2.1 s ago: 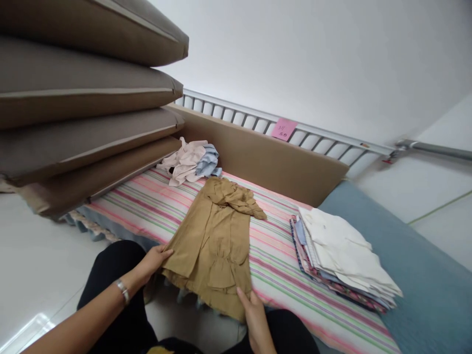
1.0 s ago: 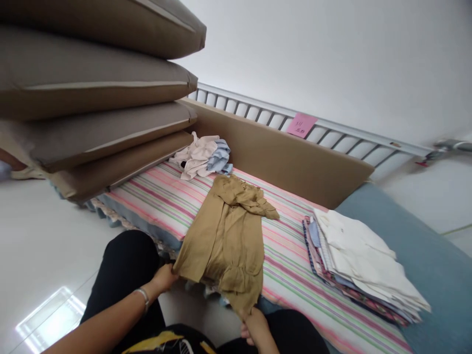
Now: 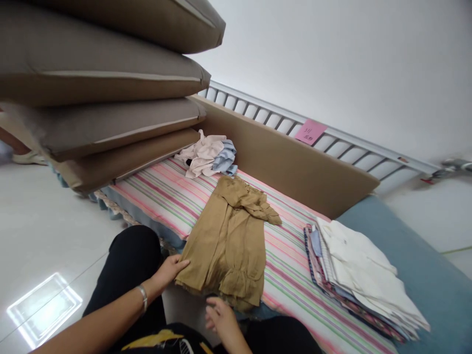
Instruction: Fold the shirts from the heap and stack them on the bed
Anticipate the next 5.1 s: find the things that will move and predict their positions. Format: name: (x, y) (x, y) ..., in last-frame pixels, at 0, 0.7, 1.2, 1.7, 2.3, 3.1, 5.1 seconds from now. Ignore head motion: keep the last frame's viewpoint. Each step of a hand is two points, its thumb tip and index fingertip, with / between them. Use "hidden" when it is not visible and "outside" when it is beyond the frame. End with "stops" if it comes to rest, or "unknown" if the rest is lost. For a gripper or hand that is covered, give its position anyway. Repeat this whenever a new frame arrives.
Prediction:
mustard ruffled blouse: (230, 239) (228, 240) (232, 232) (236, 227) (230, 221) (225, 224) (225, 227)
left hand: (192, 260)/(191, 265) (182, 247)/(183, 252) (211, 228)/(213, 225) (220, 227)/(222, 216) (224, 213)/(226, 214) (219, 210)/(217, 215) (209, 234)/(212, 225)
right hand: (205, 306)/(206, 301) (202, 275)/(204, 280) (252, 250)/(250, 254) (272, 214)/(276, 217) (252, 214)/(249, 213) (237, 220)/(235, 216) (227, 205)/(229, 200)

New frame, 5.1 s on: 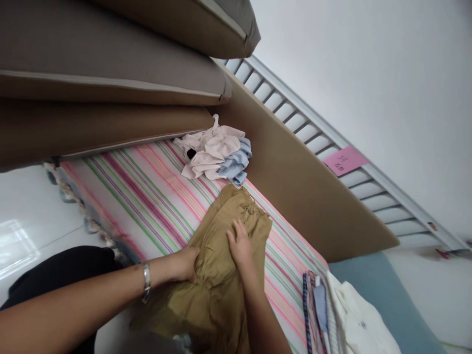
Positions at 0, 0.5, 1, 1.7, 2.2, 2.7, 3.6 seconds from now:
mustard ruffled blouse: (218, 270) (221, 285) (218, 298) outside (249, 323) (237, 273) (233, 266)
left hand: (194, 281)/(201, 263) (169, 297)/(164, 280) (163, 328)/(161, 307) outside unknown
right hand: (227, 233)/(230, 223) outside unknown

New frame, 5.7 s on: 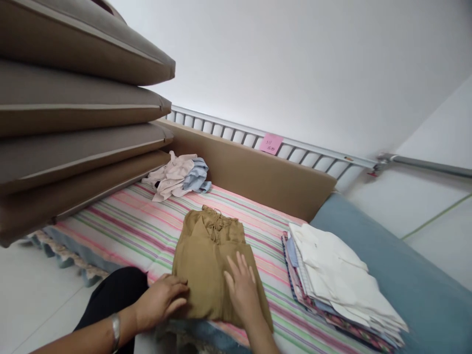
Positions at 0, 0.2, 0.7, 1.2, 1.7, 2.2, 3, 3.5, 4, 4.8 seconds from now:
mustard ruffled blouse: (214, 267) (212, 268) (216, 264) (215, 264) (217, 275) (214, 279) stops
right hand: (229, 274)/(229, 260) (217, 271)/(220, 258) (218, 270)/(221, 256) (219, 270)/(221, 256) (225, 277)/(226, 265) (257, 277)/(255, 278) (235, 257)/(240, 246) (230, 264)/(236, 254) (243, 290)/(247, 275) (249, 270)/(243, 278)

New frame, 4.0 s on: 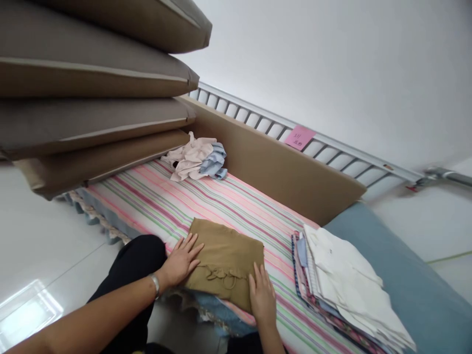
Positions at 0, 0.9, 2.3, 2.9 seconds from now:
mustard ruffled blouse: (223, 262) (227, 263) (357, 295) (351, 275)
left hand: (198, 260)/(203, 245) (203, 246)/(198, 247) (320, 226)/(316, 225) (341, 231)/(338, 231)
right hand: (250, 275)/(255, 263) (259, 260)/(251, 265) outside/(416, 330) (369, 303)/(357, 292)

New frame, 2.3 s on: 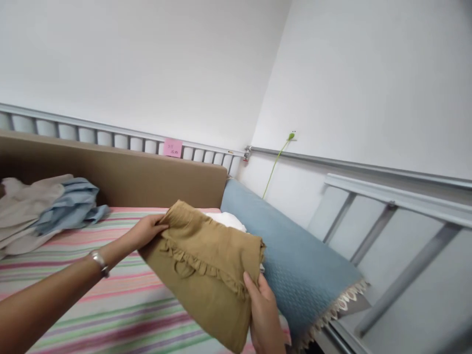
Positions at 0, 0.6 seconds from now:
mustard ruffled blouse: (206, 267) (229, 241)
left hand: (171, 227)/(174, 225) (217, 211)/(217, 211)
right hand: (244, 271)/(242, 260) (236, 255)/(234, 252)

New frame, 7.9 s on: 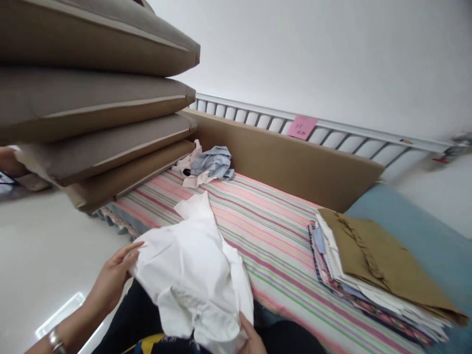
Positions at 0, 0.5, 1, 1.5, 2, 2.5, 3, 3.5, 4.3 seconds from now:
white short-sleeved shirt: (195, 270) (198, 284) (218, 261) (296, 147) (236, 218) (235, 224) (234, 223) (237, 226) (238, 227)
left hand: (144, 250)/(145, 243) (108, 242)/(108, 235) (188, 170)/(190, 165) (213, 116)/(213, 111) (193, 220)/(195, 216) (189, 225)/(188, 223) (218, 245)/(214, 243) (218, 236)/(220, 229) (225, 244)/(231, 235)

